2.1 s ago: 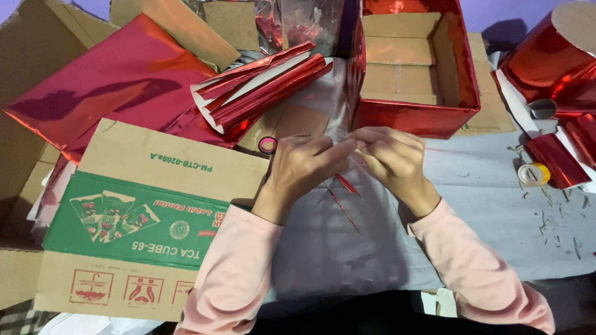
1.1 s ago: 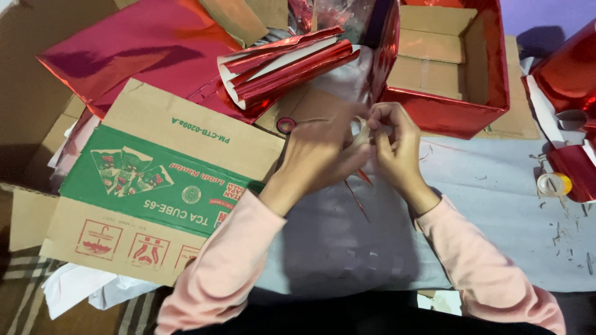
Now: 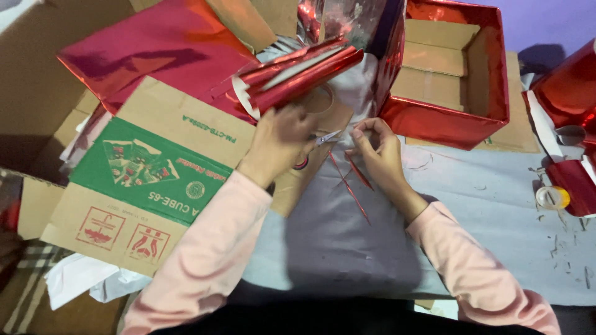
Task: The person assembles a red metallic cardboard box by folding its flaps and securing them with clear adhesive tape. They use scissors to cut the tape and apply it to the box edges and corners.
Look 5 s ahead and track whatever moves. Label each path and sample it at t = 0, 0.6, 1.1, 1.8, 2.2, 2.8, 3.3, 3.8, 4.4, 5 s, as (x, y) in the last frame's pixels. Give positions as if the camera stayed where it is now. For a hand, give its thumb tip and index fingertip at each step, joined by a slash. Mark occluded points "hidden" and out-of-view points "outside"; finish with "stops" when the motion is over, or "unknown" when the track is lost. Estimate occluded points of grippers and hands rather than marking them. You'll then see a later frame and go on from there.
roll of clear tape: (318, 100) (332, 112) (333, 112) (331, 115) (330, 117) (348, 117) (354, 110) (357, 114) (358, 113) (353, 108)
pink and black scissors: (310, 144) (315, 148) (321, 120) (351, 125) (326, 89) (344, 125) (352, 125) (354, 129) (358, 130) (360, 131)
rolled red metallic paper: (296, 77) (296, 77) (298, 70) (291, 83) (301, 75) (323, 78) stops
flat cardboard with green print: (154, 179) (154, 179) (158, 165) (166, 185) stops
left hand: (315, 140)/(313, 123) (299, 145)/(305, 137) (299, 104)/(308, 102) (357, 95)/(356, 101) (312, 81)/(317, 87) (329, 147)/(343, 119) (335, 144)/(348, 118) (338, 150)/(353, 121) (342, 159)/(356, 126) (348, 158)/(360, 125)
right hand: (356, 130)/(357, 133) (384, 118)/(379, 119) (371, 141)/(376, 136) (376, 141)/(380, 139) (374, 128)/(378, 131) (378, 127)/(374, 130) (374, 136)/(408, 120) (369, 131)/(405, 114) (375, 122)/(415, 111) (376, 120)/(411, 112)

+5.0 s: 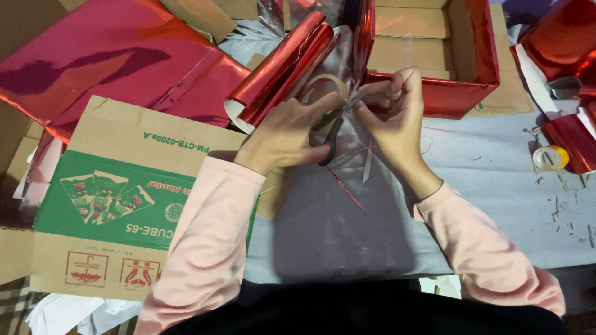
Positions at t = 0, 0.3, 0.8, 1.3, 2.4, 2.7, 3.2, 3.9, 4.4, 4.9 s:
roll of clear tape: (324, 95) (331, 96) (322, 91) (334, 113) (354, 121) (344, 133) (259, 84) (258, 89) stops
pink and black scissors: (336, 119) (316, 107) (326, 102) (316, 108) (352, 138) (336, 144) (266, 119) stops
cut strip of clear tape: hidden hidden (354, 96) (391, 92) (405, 81) (411, 82) (394, 82) (387, 87) (372, 82) (364, 75)
left hand: (328, 150)/(337, 111) (347, 131)/(327, 103) (335, 128)/(316, 108) (300, 126)/(313, 86) (333, 158)/(345, 122) (320, 153)/(323, 137) (251, 116)/(261, 94) (370, 100)/(365, 96) (398, 111)/(353, 41) (386, 108)/(344, 30)
right hand: (353, 103)/(390, 89) (352, 98)/(390, 89) (356, 93)/(396, 86) (371, 91)/(408, 78) (397, 84)/(421, 70) (396, 85)/(421, 73) (389, 90)/(417, 75) (389, 89)/(417, 75) (455, 80)/(417, 88) (437, 86)/(405, 100)

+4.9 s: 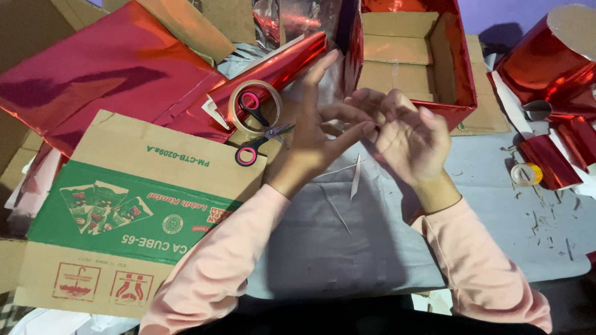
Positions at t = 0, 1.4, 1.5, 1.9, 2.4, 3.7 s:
open red metallic cardboard box: (412, 61) (402, 76) (402, 75) (397, 76) (400, 76) (394, 65)
cut strip of clear tape: (354, 98) (343, 79) (341, 79) (340, 76) (340, 75) (326, 66)
left hand: (374, 128)/(335, 58) (334, 112)/(332, 58) (339, 114)/(328, 56) (333, 109)/(344, 88) (349, 101)/(333, 47) (350, 107)/(299, 40)
right hand: (419, 109)/(391, 120) (355, 91)/(368, 112) (354, 91)/(371, 115) (354, 91)/(365, 110) (353, 92)/(367, 112) (353, 95)/(362, 109)

